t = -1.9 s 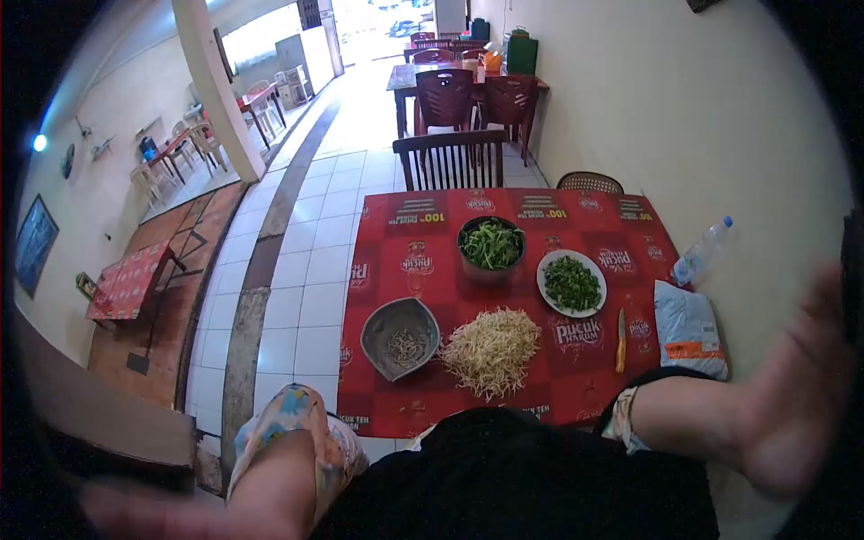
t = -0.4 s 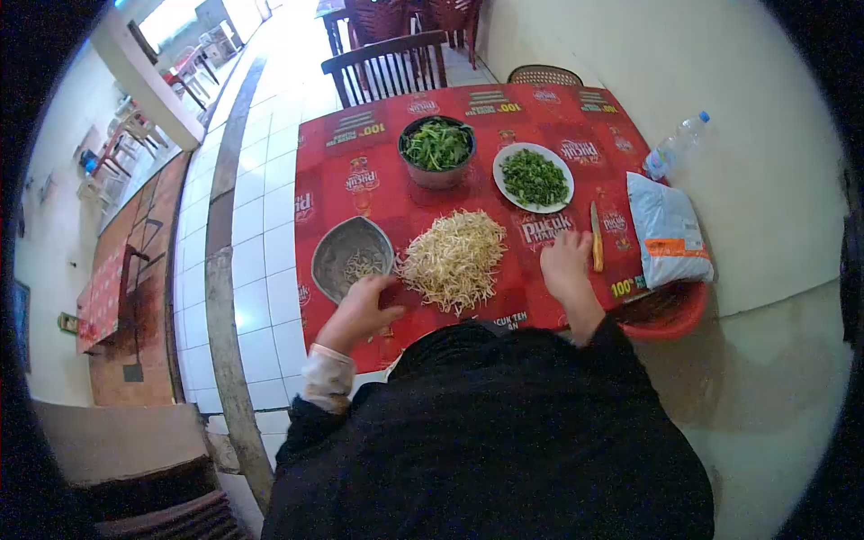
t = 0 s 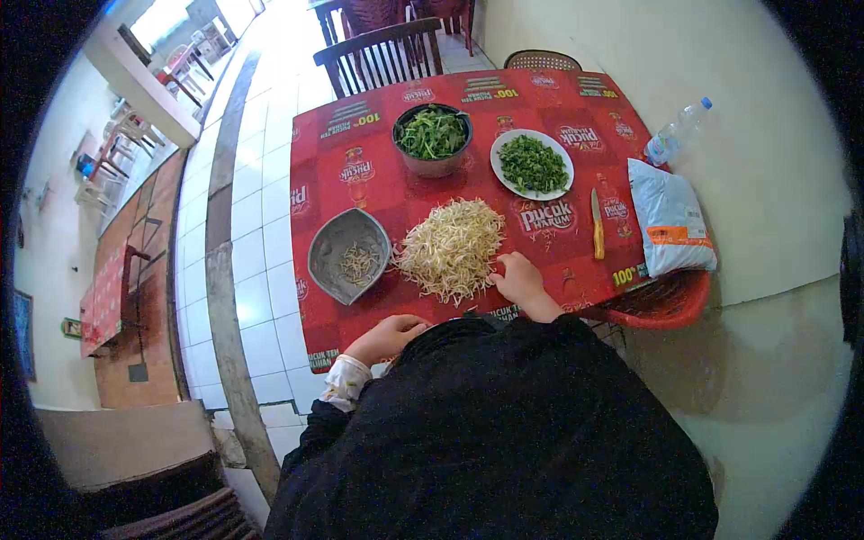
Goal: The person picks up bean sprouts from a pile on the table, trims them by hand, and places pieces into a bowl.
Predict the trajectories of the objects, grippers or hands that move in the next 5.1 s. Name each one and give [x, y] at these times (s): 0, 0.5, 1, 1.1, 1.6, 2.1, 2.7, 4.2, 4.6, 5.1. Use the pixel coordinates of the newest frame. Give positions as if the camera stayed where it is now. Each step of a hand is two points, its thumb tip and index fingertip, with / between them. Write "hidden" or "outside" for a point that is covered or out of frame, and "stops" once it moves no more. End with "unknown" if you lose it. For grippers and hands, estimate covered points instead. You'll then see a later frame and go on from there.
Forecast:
bean sprout: hidden [488, 262] [463, 261] [463, 262] [464, 278] [348, 267] hidden hidden hidden hidden
bean sprout: hidden hidden hidden hidden hidden hidden [489, 264] [453, 254] [464, 283] [431, 263]
left hand: [427, 333]/[429, 329] [422, 308]/[418, 305] [461, 265]/[463, 262] [461, 269]/[458, 269] [464, 287]/[461, 282] [345, 268]/[340, 264] [434, 361]/[456, 344] [449, 261]/[447, 260] [459, 292]/[458, 288] [430, 267]/[426, 266]
right hand: [495, 274]/[501, 263] [490, 264]/[496, 263] [467, 265]/[468, 264] [468, 264]/[470, 256] [467, 276]/[466, 276] [513, 254]/[511, 244] [490, 263]/[494, 265] [459, 258]/[457, 245] [474, 289]/[472, 284] [533, 240]/[534, 242]

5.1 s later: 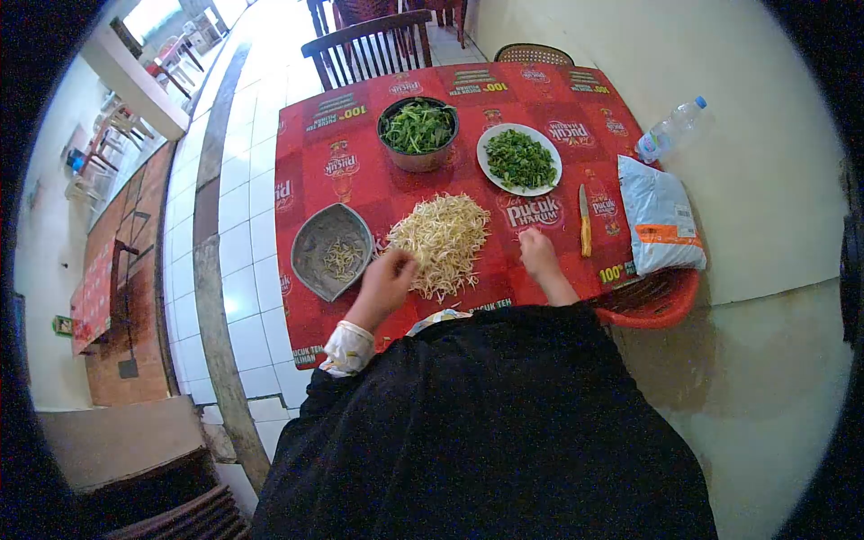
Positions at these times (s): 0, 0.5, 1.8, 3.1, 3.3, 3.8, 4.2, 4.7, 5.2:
bean sprout: hidden hidden hidden [468, 268] [460, 253] [448, 259] [430, 259] [338, 261] hidden
bean sprout: hidden hidden hidden hidden hidden hidden hidden [475, 284] [468, 265]
left hand: [412, 265]/[408, 263] [320, 262]/[307, 255] [464, 278]/[463, 274] [400, 268]/[394, 253] [440, 273]/[437, 261] [449, 268]/[450, 263] [425, 262]/[422, 258] [340, 262]/[327, 259] [413, 260]/[405, 249]
right hand: [518, 236]/[519, 239] [480, 276]/[480, 271] [470, 271]/[470, 274] [473, 272]/[471, 264] [461, 257]/[460, 252] [449, 259]/[449, 259] [486, 241]/[482, 234] [481, 286]/[483, 278] [471, 268]/[471, 260]

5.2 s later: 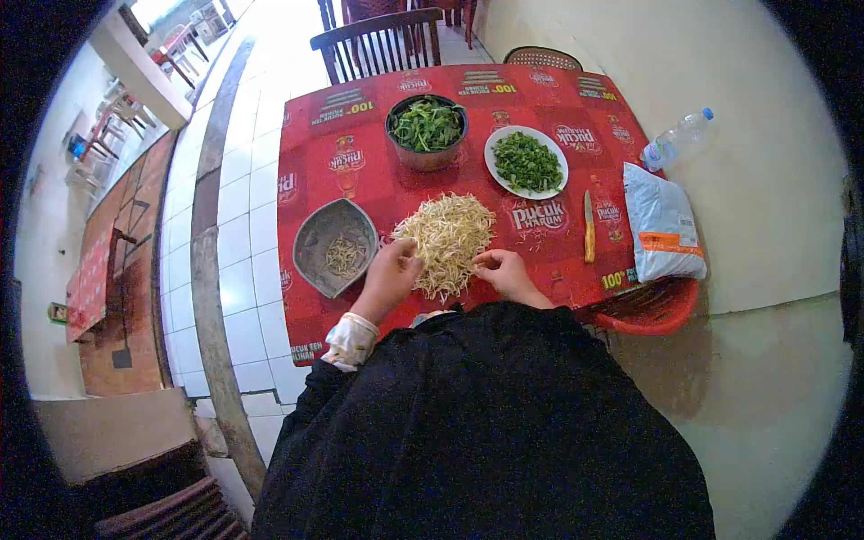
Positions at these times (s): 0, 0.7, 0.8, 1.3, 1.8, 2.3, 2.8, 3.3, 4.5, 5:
bean sprout: [474, 266] [461, 266] [462, 262] [459, 271] [456, 284] [376, 249] hidden hidden hidden hidden
bean sprout: hidden hidden hidden hidden hidden hidden [477, 266] [452, 267] [350, 241] hidden
left hand: [419, 260]/[412, 248] [459, 271]/[459, 272] [455, 269]/[455, 272] [458, 276]/[452, 275] [454, 289]/[455, 298] [372, 251]/[372, 250] [386, 261]/[370, 241] [452, 264]/[449, 264] [348, 239]/[351, 243] [345, 242]/[339, 238]
right hand: [477, 269]/[477, 262] [467, 258]/[467, 257] [470, 252]/[471, 252] [464, 274]/[462, 259] [461, 287]/[462, 269] [526, 231]/[526, 214] [477, 266]/[482, 264] [455, 272]/[463, 267] [525, 236]/[525, 226] [488, 263]/[489, 259]

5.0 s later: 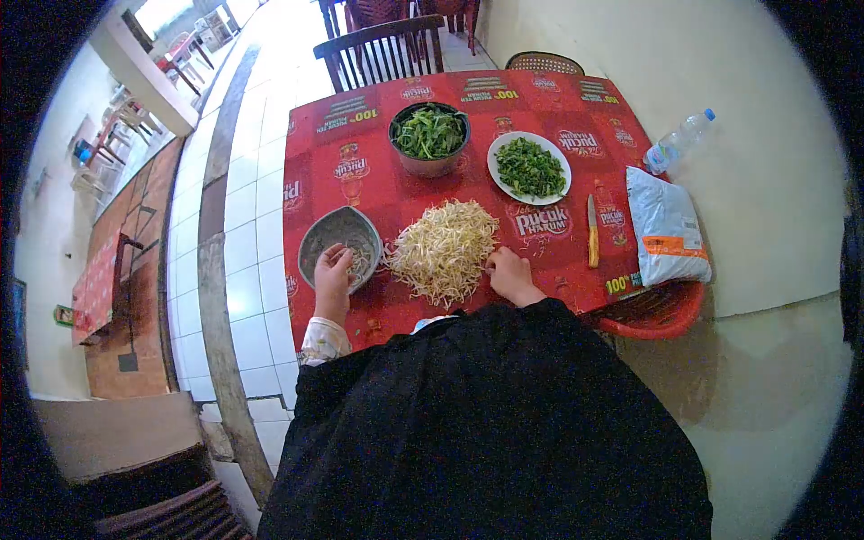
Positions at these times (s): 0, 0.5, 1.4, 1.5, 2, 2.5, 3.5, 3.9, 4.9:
bean sprout: [489, 263] [464, 266] [340, 253] hidden hidden hidden hidden hidden hidden
bean sprout: hidden hidden hidden hidden [476, 264] [457, 257] [395, 251] [338, 258] hidden
left hand: [349, 249]/[344, 245] [463, 271]/[456, 271] [343, 255]/[339, 250] [342, 256]/[332, 248] [393, 257]/[385, 242] [452, 268]/[447, 255] [396, 255]/[393, 254] [339, 259]/[337, 255] [464, 266]/[465, 260]
right hand: [492, 269]/[493, 265] [477, 268]/[473, 263] [506, 264]/[500, 251] [489, 277]/[484, 266] [479, 270]/[478, 263] [467, 265]/[465, 248] [521, 223]/[522, 214] [493, 264]/[492, 252] [469, 264]/[472, 259]

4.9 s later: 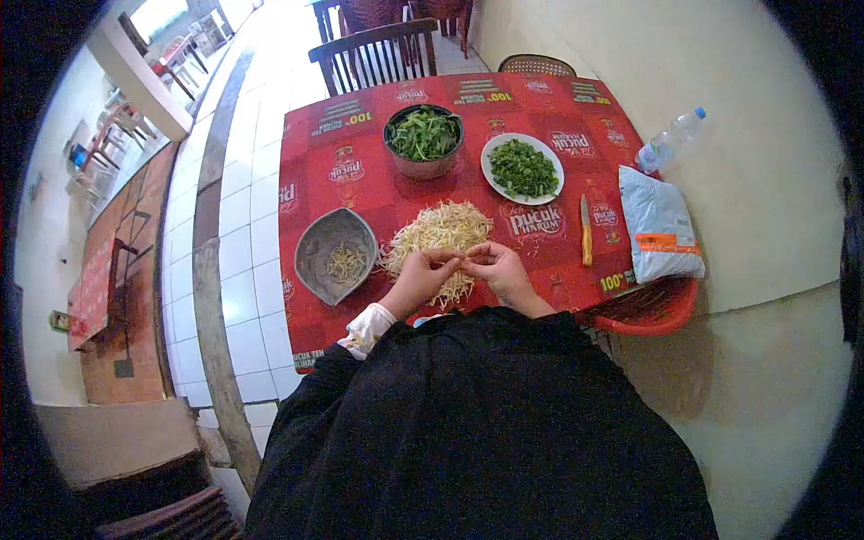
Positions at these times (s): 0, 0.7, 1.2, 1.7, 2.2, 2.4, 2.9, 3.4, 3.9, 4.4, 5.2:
bean sprout: [462, 259] [457, 258] [458, 266] [407, 251] hidden hidden hidden hidden hidden hidden hidden
bean sprout: hidden hidden hidden hidden hidden [475, 262] [462, 263] [450, 263] [442, 263] hidden hidden
left hand: [460, 264]/[461, 258] [455, 263]/[457, 264] [458, 269]/[456, 270] [403, 255]/[404, 255] [335, 255]/[326, 251] [354, 253]/[345, 244] [455, 270]/[450, 261] [447, 266]/[446, 261] [442, 267]/[442, 268] [339, 254]/[330, 248] [401, 258]/[400, 245]
right hand: [465, 263]/[467, 257] [467, 260]/[467, 251] [464, 266]/[466, 264] [532, 227]/[538, 220] [477, 273]/[482, 265] [477, 268]/[480, 261] [465, 268]/[467, 260] [459, 270]/[461, 260] [476, 253]/[476, 251] [510, 250]/[515, 234] [476, 277]/[477, 263]

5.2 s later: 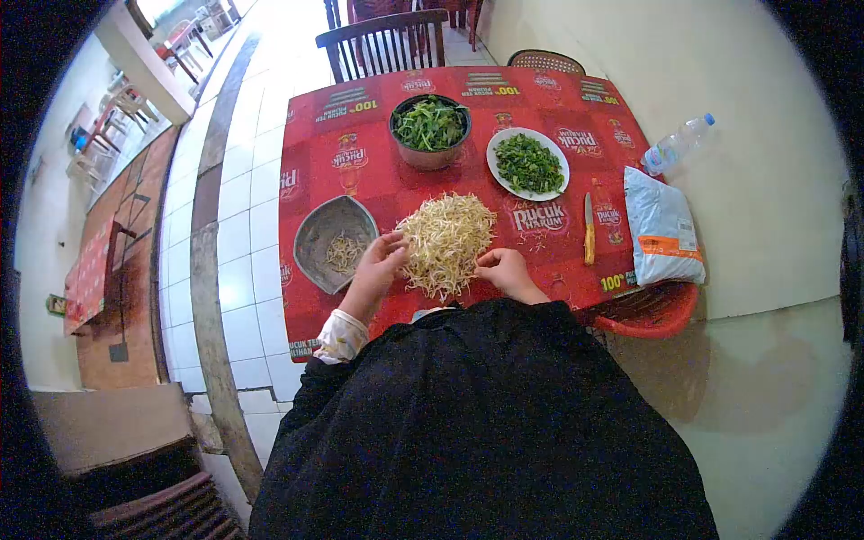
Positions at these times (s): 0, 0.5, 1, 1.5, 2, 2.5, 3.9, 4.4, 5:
bean sprout: [475, 269] [461, 258] [460, 258] [447, 243] [449, 252] [388, 230] hidden hidden hidden
bean sprout: hidden hidden hidden hidden hidden hidden [462, 252] [460, 257] [410, 240]
left hand: [404, 249]/[403, 236] [458, 264]/[459, 263] [457, 261]/[454, 253] [441, 246]/[451, 248] [447, 246]/[452, 247] [385, 232]/[391, 231] [458, 253]/[462, 256] [459, 261]/[456, 260] [407, 244]/[409, 249]
right hand: [478, 271]/[479, 257] [462, 261]/[464, 253] [474, 252]/[468, 251] [497, 232]/[501, 226] [448, 267]/[454, 265] [517, 231]/[519, 231] [468, 259]/[468, 252] [466, 264]/[470, 257] [519, 222]/[520, 225]

